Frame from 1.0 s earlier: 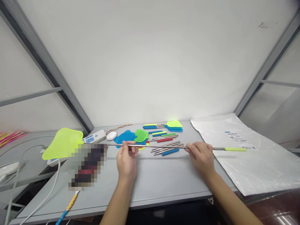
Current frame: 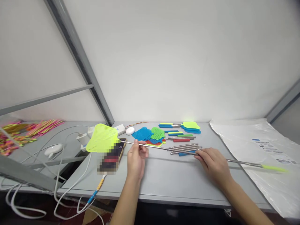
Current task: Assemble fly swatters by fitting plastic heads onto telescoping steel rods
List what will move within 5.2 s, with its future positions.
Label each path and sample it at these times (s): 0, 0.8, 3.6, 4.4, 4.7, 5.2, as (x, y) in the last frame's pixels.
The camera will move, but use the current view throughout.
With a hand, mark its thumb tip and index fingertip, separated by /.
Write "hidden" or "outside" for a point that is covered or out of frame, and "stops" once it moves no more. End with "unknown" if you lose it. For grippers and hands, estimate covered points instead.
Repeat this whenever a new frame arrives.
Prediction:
neon yellow telescoping fly swatter: (180, 151) (183, 151) (152, 142) (173, 160) (176, 161) (180, 164)
left hand: (135, 140)/(142, 143) (134, 141)/(140, 142) (98, 129)/(100, 126) (127, 153)/(129, 151) (126, 154)/(130, 152) (137, 158)/(140, 155)
right hand: (198, 155)/(197, 153) (192, 153)/(191, 151) (226, 163)/(236, 171) (217, 164)/(223, 169) (216, 167)/(223, 171) (214, 172)/(222, 174)

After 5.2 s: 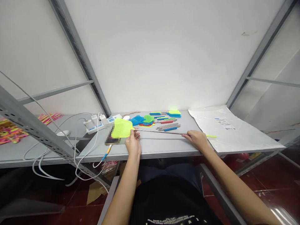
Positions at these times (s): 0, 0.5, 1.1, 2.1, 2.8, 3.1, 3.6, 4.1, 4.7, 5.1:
neon yellow telescoping fly swatter: (162, 133) (165, 133) (166, 133) (159, 133) (156, 134) (156, 134) (156, 135) (156, 135) (155, 134) (154, 133)
left hand: (133, 130)/(135, 129) (141, 129)/(143, 129) (142, 129)/(145, 128) (143, 130)/(147, 129) (141, 131)/(145, 129) (144, 130)/(147, 130) (145, 131)/(149, 129) (149, 131)/(149, 130) (151, 131)/(151, 129) (136, 133)/(139, 128)
right hand: (183, 135)/(189, 138) (179, 135)/(186, 138) (179, 136)/(187, 139) (164, 135)/(168, 134) (175, 135)/(182, 138) (173, 136)/(180, 139) (171, 138)/(175, 141) (167, 139)/(172, 142) (165, 138)/(169, 142) (169, 138)/(168, 137)

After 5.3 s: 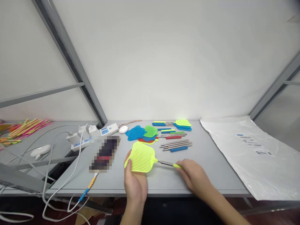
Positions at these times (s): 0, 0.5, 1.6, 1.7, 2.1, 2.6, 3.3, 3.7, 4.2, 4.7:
neon yellow telescoping fly swatter: (157, 161) (164, 149) (168, 145) (169, 145) (169, 146) (172, 135) (177, 119) (173, 121) stops
left hand: (129, 159)/(131, 149) (147, 143)/(137, 136) (161, 144)/(160, 143) (161, 144)/(160, 142) (162, 143)/(161, 142) (173, 136)/(178, 145) (168, 118)/(169, 121) (164, 119)/(165, 122) (166, 120)/(165, 122) (169, 130)/(168, 132)
right hand: (180, 169)/(177, 167) (182, 162)/(177, 169) (184, 159)/(180, 167) (184, 159)/(181, 168) (185, 159)/(181, 168) (183, 157)/(179, 157) (197, 121)/(186, 119) (184, 125)/(180, 120) (183, 125)/(181, 121) (179, 139)/(174, 135)

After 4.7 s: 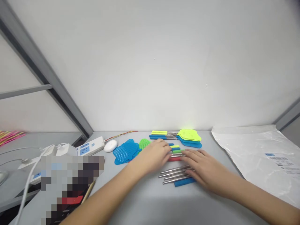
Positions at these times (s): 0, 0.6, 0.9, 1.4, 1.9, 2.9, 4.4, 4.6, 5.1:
left hand: (173, 154)/(172, 154) (152, 189)/(158, 186) (130, 180)/(137, 167) (131, 164)/(134, 156) (134, 164)/(138, 156) (132, 166)/(137, 159) (166, 153)/(166, 155) (154, 154)/(154, 154) (142, 165)/(144, 159)
right hand: (188, 169)/(180, 160) (181, 212)/(173, 195) (188, 212)/(180, 199) (193, 178)/(188, 173) (199, 186)/(194, 178) (183, 152)/(182, 157) (187, 163)/(187, 169) (186, 160)/(186, 164) (185, 159)/(186, 160)

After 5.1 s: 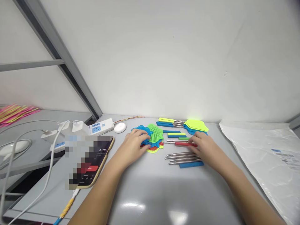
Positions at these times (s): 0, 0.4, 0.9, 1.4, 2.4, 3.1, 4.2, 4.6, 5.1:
red handle grip: (185, 144) (177, 144) (163, 143) (164, 142) (179, 168) (192, 177) (164, 169) (160, 169) (160, 169)
red swatter head: (154, 148) (154, 148) (154, 148) (154, 148) (163, 174) (145, 166) (134, 169) (131, 168) (130, 169)
left hand: (150, 146)/(152, 141) (158, 146)/(158, 138) (153, 144)/(154, 137) (151, 142)/(153, 136) (175, 186)/(172, 149) (156, 173)/(158, 159) (144, 173)/(152, 167) (144, 173)/(152, 165) (146, 171)/(153, 166)
right hand: (191, 144)/(191, 146) (181, 148)/(178, 143) (162, 143)/(166, 149) (163, 145)/(169, 151) (179, 172)/(178, 176) (195, 182)/(193, 181) (172, 170)/(166, 165) (170, 170)/(164, 165) (168, 166)/(165, 158)

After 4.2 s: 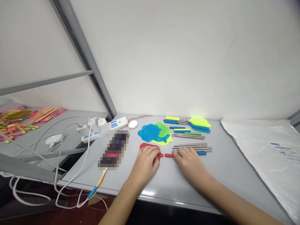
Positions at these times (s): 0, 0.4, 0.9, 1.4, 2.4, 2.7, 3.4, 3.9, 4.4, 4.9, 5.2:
steel telescoping rod: hidden hidden hidden hidden hidden hidden (204, 127) (187, 135) (180, 150) (167, 146) (167, 146)
left hand: (156, 157)/(162, 153) (156, 157)/(162, 151) (158, 155)/(163, 151) (173, 130)/(177, 131) (197, 158)/(193, 150) (197, 155)/(194, 149) (194, 147)/(191, 143) (177, 131)/(178, 134) (163, 151)/(164, 154) (158, 151)/(159, 152) (158, 150)/(157, 154)
right hand: (179, 157)/(173, 153) (177, 156)/(171, 153) (175, 153)/(173, 147) (197, 145)/(195, 149) (199, 140)/(197, 144) (199, 140)/(196, 144) (216, 131)/(215, 132) (199, 137)/(200, 140) (191, 151)/(189, 149) (181, 154)/(180, 148) (179, 155)/(179, 152)

